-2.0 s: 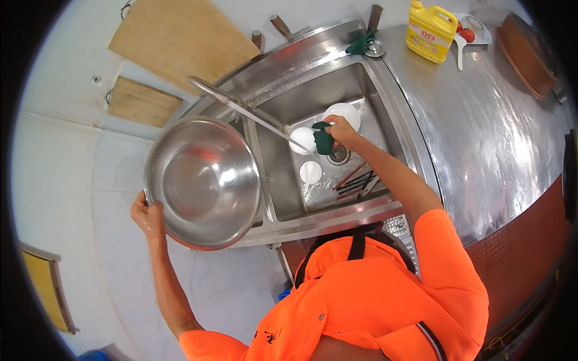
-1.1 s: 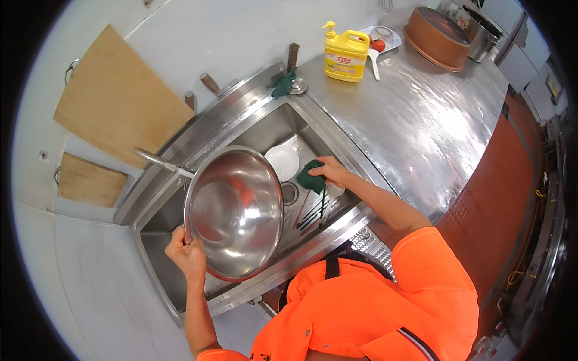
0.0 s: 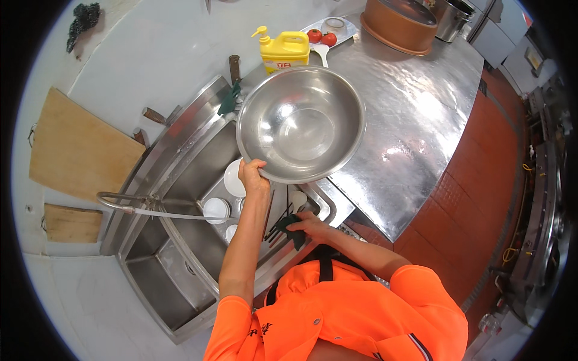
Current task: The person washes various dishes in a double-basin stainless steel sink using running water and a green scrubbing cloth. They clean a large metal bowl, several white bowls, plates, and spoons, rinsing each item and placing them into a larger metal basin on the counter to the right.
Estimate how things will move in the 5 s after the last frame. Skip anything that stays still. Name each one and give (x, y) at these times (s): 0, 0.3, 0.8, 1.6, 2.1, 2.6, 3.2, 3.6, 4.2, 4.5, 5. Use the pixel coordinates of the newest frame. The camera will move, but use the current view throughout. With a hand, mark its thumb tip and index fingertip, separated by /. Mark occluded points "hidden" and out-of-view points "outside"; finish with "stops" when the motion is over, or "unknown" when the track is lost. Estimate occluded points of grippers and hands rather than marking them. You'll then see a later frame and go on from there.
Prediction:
large stainless steel basin: (301, 125) (299, 131) (226, 185) (320, 117) (323, 122) stops
green scrubbing cloth: (292, 230) (292, 228) (300, 237) (295, 237) (288, 215) (256, 198) (265, 197) (222, 121) (211, 127) stops
left hand: (263, 163)/(254, 154) (257, 166)/(250, 154) (278, 223)/(279, 217) (287, 169)/(282, 162) (258, 167)/(265, 167) (237, 215)/(244, 211) (242, 234)/(245, 231) (245, 238)/(247, 234) (229, 236)/(231, 235) (220, 230)/(222, 231) (216, 221)/(210, 220)
right hand: (289, 226)/(286, 225) (290, 223)/(287, 221) (291, 223)/(286, 220) (285, 230)/(281, 228) (287, 207)/(283, 208) (245, 190)/(245, 192) (254, 188)/(256, 190) (223, 128)/(216, 122) (211, 122)/(206, 115) (227, 162)/(227, 160) (265, 211)/(264, 212)

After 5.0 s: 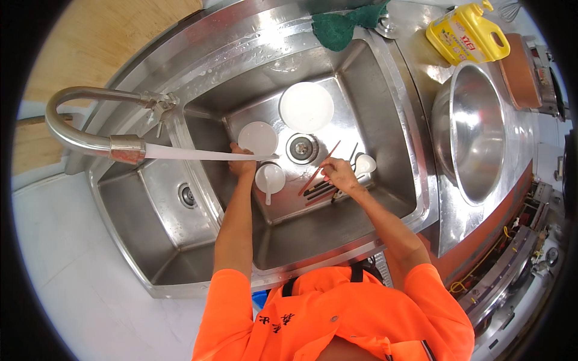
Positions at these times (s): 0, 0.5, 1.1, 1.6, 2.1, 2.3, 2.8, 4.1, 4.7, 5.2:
small white bowl: (257, 141) (250, 151) (268, 136) (267, 145) (270, 149) (275, 147) (273, 159) (267, 149) (267, 153) (267, 154)
left hand: (245, 150)/(236, 147) (235, 151)/(228, 143) (266, 156)/(248, 138) (262, 161)/(245, 145) (268, 165)/(252, 143) (270, 161)/(252, 142) (264, 172)/(248, 151) (262, 170)/(243, 150) (265, 174)/(253, 151) (257, 172)/(243, 149)
right hand: (326, 166)/(322, 166) (292, 146)/(293, 144) (278, 138)/(284, 135) (274, 146)/(280, 138) (277, 139)/(285, 130) (284, 140)/(290, 132) (275, 147)/(286, 139) (274, 152)/(285, 144) (278, 149)/(286, 139) (278, 141)/(285, 131)

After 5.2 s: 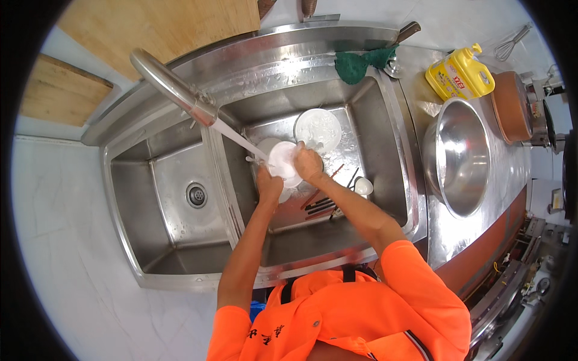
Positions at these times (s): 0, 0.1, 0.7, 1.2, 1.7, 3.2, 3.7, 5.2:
small white bowl: (285, 162) (284, 152) (297, 152) (274, 155) (286, 152) (282, 154) (294, 160) (269, 153)
left hand: (274, 176)/(265, 154) (277, 172)/(270, 150) (284, 153)/(283, 142) (279, 173)/(264, 154) (289, 172)/(276, 149) (280, 175)/(267, 154) (287, 171)/(277, 151) (270, 176)/(257, 152)
right hand: (294, 155)/(301, 148) (292, 160)/(296, 157) (314, 161)/(317, 151) (289, 158)/(297, 157) (292, 165)/(295, 168) (296, 156)/(305, 149) (297, 159)/(302, 158) (280, 158)/(288, 154)

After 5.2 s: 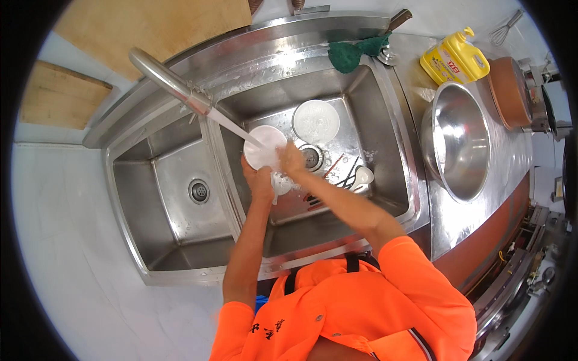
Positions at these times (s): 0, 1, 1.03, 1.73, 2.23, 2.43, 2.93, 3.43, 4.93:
small white bowl: (266, 148) (277, 166) (279, 166) (289, 190) (436, 125) (459, 130) (453, 139) stops
small white bowl: (270, 144) (270, 144) (270, 144) (270, 144) (270, 144) (270, 144) (270, 144) (265, 146) (284, 155)
left hand: (267, 169)/(253, 147) (275, 169)/(277, 165) (279, 170)/(280, 166) (276, 181)/(275, 169) (284, 167)/(282, 157) (263, 168)/(258, 162) (268, 155)/(263, 158) (254, 149)/(249, 140) (274, 160)/(263, 147)
right hand: (276, 152)/(283, 148) (294, 161)/(295, 152) (297, 161)/(294, 150) (343, 181)/(331, 200) (442, 143)/(440, 131) (455, 146)/(451, 146) (451, 151)/(447, 150) (482, 149)/(486, 137) (290, 150)/(297, 140)

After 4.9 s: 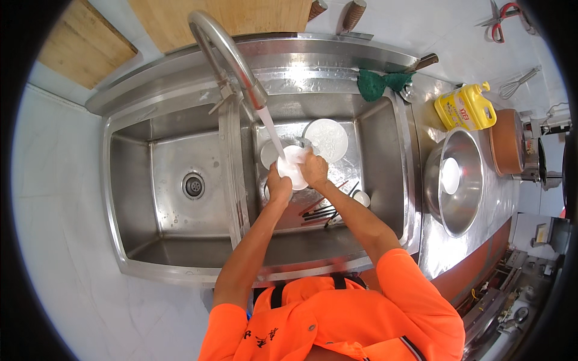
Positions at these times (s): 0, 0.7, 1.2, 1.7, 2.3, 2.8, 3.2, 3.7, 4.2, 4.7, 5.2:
small white bowl: (293, 167) (291, 158) (277, 153) (286, 151) (288, 153) (308, 149) (304, 162) (306, 160) (292, 168) (304, 197) (447, 185)
left hand: (283, 170)/(274, 155) (284, 169)/(274, 149) (271, 173)/(263, 154) (276, 170)/(271, 151) (279, 171)/(274, 148) (291, 158)/(282, 142) (288, 154)/(293, 143) (280, 149)/(289, 144) (282, 180)/(280, 155) (269, 164)/(273, 166) (262, 163)/(258, 166)
right hand: (300, 164)/(306, 155) (289, 154)/(303, 155) (284, 163)/(294, 155) (289, 163)/(297, 156) (291, 161)/(302, 159) (301, 156)/(301, 164) (295, 165)/(290, 177) (299, 162)/(295, 176) (306, 163)/(309, 158) (302, 211)/(293, 223) (451, 192)/(449, 186)

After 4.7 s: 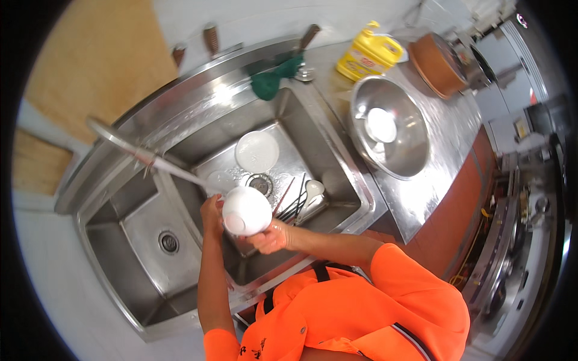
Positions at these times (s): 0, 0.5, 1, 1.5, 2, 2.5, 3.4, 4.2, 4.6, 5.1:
small white bowl: (247, 211) (380, 137) (387, 125) (389, 128) (380, 126) stops
small white bowl: (216, 186) (216, 186) (216, 186) (216, 186) (226, 186) (225, 186) (228, 178) (221, 183) (233, 193) (223, 183)
left hand: (214, 195)/(219, 195) (214, 196)/(213, 200) (213, 198)/(213, 199) (209, 194)/(210, 197) (225, 195)/(227, 196) (223, 203)/(210, 186) (226, 198)/(210, 182) (221, 201)/(206, 184) (226, 206)/(214, 187) (227, 200)/(213, 181)
right hand: (248, 225)/(245, 238) (383, 142)/(380, 137) (400, 133)/(403, 128) (395, 132)/(401, 129) (362, 132)/(354, 126) (238, 191)/(241, 189) (230, 185)/(243, 179) (231, 192)/(239, 184) (234, 183)/(241, 178) (237, 184)/(245, 174)

